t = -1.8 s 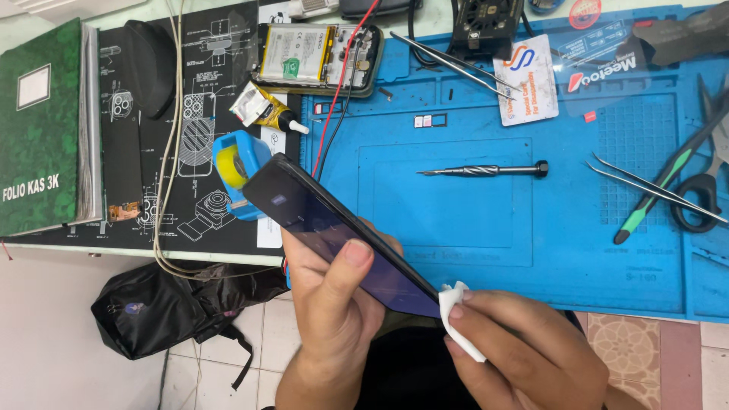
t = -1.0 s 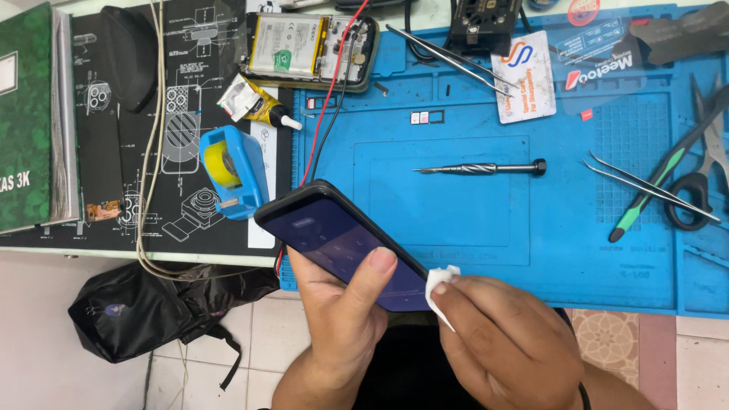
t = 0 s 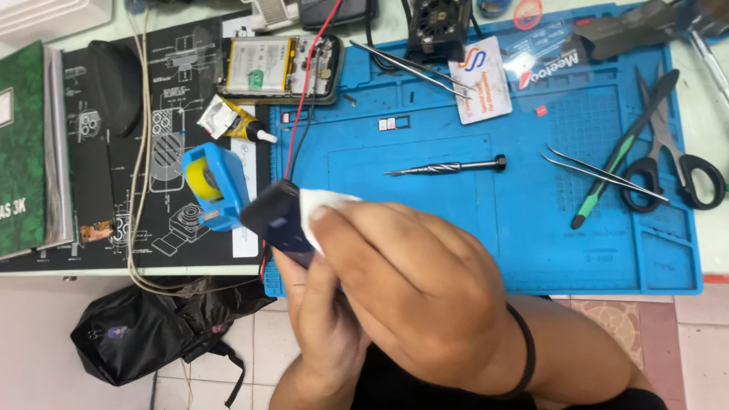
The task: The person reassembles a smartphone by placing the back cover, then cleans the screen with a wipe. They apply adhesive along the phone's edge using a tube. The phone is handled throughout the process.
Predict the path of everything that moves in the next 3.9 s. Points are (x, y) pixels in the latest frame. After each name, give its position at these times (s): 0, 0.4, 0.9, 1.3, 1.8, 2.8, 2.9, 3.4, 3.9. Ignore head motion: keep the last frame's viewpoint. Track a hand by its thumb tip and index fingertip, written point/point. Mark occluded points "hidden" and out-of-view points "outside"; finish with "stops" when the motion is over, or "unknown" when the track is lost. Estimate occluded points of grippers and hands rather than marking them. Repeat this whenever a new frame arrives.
black smartphone: (290, 228) (324, 241) (312, 243) (332, 247) (345, 250) (347, 248) (350, 248) (351, 241) (344, 243)
white cleaning wipe: (319, 211) (356, 219) (334, 213) (389, 273) (482, 333) (520, 301) (510, 307) (482, 268) (445, 284)
left hand: (330, 248)/(308, 201) (344, 247)/(318, 198) (348, 256)/(322, 212) (346, 249)/(320, 203) (315, 228)/(321, 198) (319, 234)/(328, 215) (324, 235)/(329, 215) (329, 229)/(333, 211) (340, 245)/(323, 211)
right hand: (367, 269)/(352, 235) (391, 275)/(373, 237) (375, 275)/(359, 236) (409, 285)/(385, 261) (512, 343)/(490, 312) (521, 318)/(524, 296) (509, 323)/(516, 303) (506, 277)/(515, 247) (436, 305)/(439, 279)

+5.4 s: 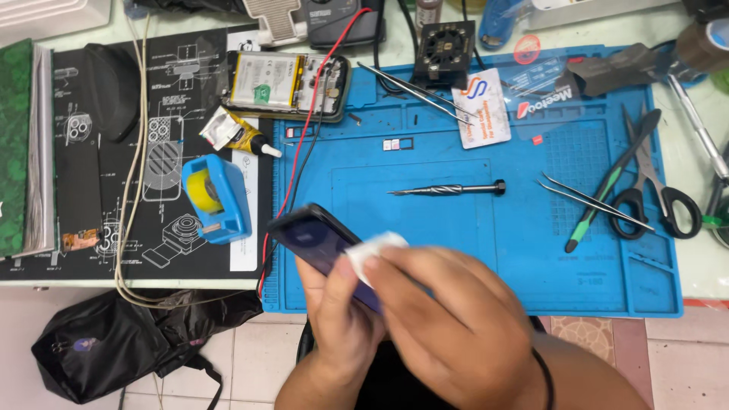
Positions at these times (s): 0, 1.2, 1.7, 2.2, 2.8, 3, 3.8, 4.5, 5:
black smartphone: (328, 251) (406, 251) stops
white cleaning wipe: (374, 253) (494, 266) (549, 265) (486, 280) (482, 236) (488, 273) (488, 262) (489, 272) (481, 239)
left hand: (343, 261)/(327, 220) (412, 337)/(426, 332) (462, 326)/(458, 285) (461, 364)/(464, 279) (458, 368)/(464, 285) (464, 358)/(470, 280) stops
right hand: (401, 294)/(395, 273) (488, 250)/(479, 252) (547, 265)/(549, 243) (481, 301)/(487, 269) (483, 270)/(482, 238) (485, 287)/(485, 254) (484, 273)/(483, 238) (481, 277)/(480, 246) (484, 271)/(482, 241)

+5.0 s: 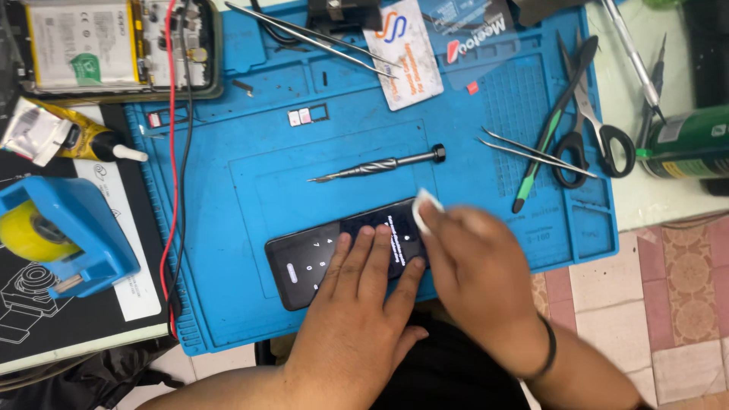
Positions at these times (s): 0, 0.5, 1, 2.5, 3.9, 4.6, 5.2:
black smartphone: (345, 251) (345, 251) (345, 251) (368, 247) (346, 256) (353, 253) (353, 253)
white cleaning wipe: (425, 208) (368, 214) (336, 224) (526, 101) stops
yellow adhesive tube: (63, 137) (63, 137) (63, 137) (63, 137) (66, 131) (436, 305) (480, 291)
small white tube cap: (130, 154) (130, 154) (130, 154) (130, 154) hidden hidden (392, 345)
left hand: (423, 339)/(419, 257) (425, 342)/(419, 255) (425, 345)/(412, 256) (361, 289)/(341, 219) (305, 286)/(280, 280) (428, 343)/(392, 240) (420, 345)/(408, 319)
right hand: (433, 244)/(427, 212) (397, 230)/(367, 219) (372, 235)/(339, 226) (495, 216)/(492, 174) (139, 149)/(114, 111) (457, 311)/(434, 259) (462, 301)/(452, 266)

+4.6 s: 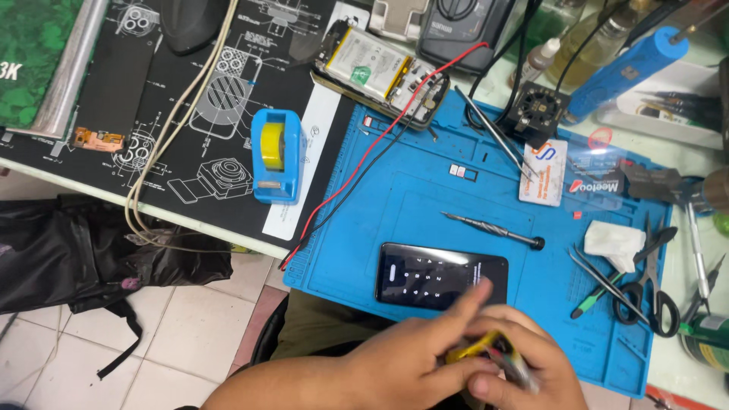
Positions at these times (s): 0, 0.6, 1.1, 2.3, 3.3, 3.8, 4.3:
black smartphone: (442, 279) (442, 279) (442, 279) (445, 286) (522, 319) (529, 327) (534, 329)
yellow adhesive tube: (492, 351) (523, 363) (504, 385) (640, 333) (630, 401) stops
small white tube cap: hidden (454, 357) hidden (449, 143) stops
left hand: (478, 374)/(481, 283) (466, 375)/(464, 350) (449, 358)/(435, 366) (430, 313)/(435, 273) (507, 342)/(525, 303) (507, 346)/(533, 312) (516, 348)/(541, 315)
right hand: (484, 379)/(481, 326) (494, 371)/(499, 337) (526, 402)/(524, 383) (617, 336)/(611, 315) (534, 393)/(610, 362) (535, 401)/(610, 361) (544, 396)/(606, 365)

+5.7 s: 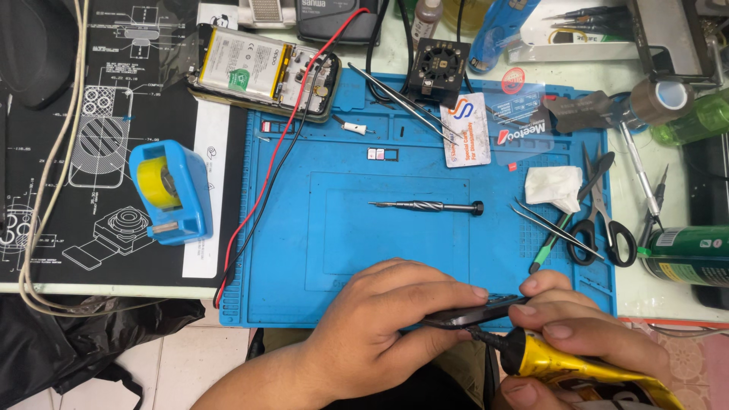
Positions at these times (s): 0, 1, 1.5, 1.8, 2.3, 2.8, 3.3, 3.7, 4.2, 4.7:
black smartphone: (474, 312) (462, 311) (460, 313) (455, 313) (454, 312) (451, 312) (444, 302) (433, 292) (418, 304) (417, 309)
yellow adhesive tube: (579, 369) (563, 372) (562, 373) (555, 373) (557, 373) (558, 372) (589, 349) (586, 335) (587, 352) (569, 366)
left hand: (459, 336)/(479, 296) (451, 337)/(465, 298) (448, 338)/(462, 297) (446, 337)/(458, 297) (448, 340)/(459, 297) (446, 339)/(456, 295) (436, 330)/(441, 286) (426, 317)/(428, 279) (433, 323)/(416, 287) (433, 323)/(417, 289)
right hand: (511, 372)/(561, 327) (492, 373)/(544, 326) (489, 376)/(537, 327) (485, 373)/(530, 328) (488, 371)/(529, 327) (493, 367)/(534, 326) (543, 348)/(565, 307) (530, 336)/(554, 294) (538, 345)/(559, 305) (514, 363)/(547, 327)

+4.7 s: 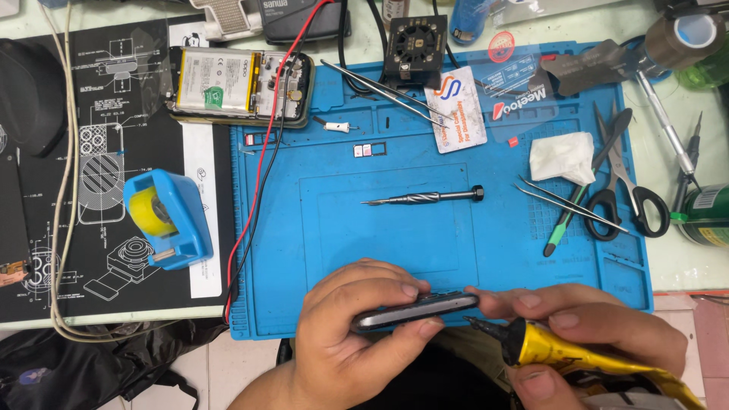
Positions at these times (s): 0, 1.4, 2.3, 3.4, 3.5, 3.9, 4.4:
black smartphone: (415, 311) (415, 316) (408, 317) (393, 319) (391, 318) (367, 296) (400, 313)
yellow adhesive tube: (587, 359) (581, 365) (579, 362) (574, 347) (574, 344) (571, 309) (601, 346)
left hand: (434, 324)/(411, 291) (438, 331)/(411, 297) (432, 333)/(404, 299) (416, 338)/(389, 302) (413, 335)/(388, 299) (385, 321)/(378, 281) (425, 337)/(413, 299)
right hand: (527, 358)/(558, 318) (526, 351)/(564, 319) (520, 352)/(551, 316) (517, 345)/(541, 303) (518, 344)/(538, 300) (542, 334)/(529, 278) (533, 354)/(559, 303)

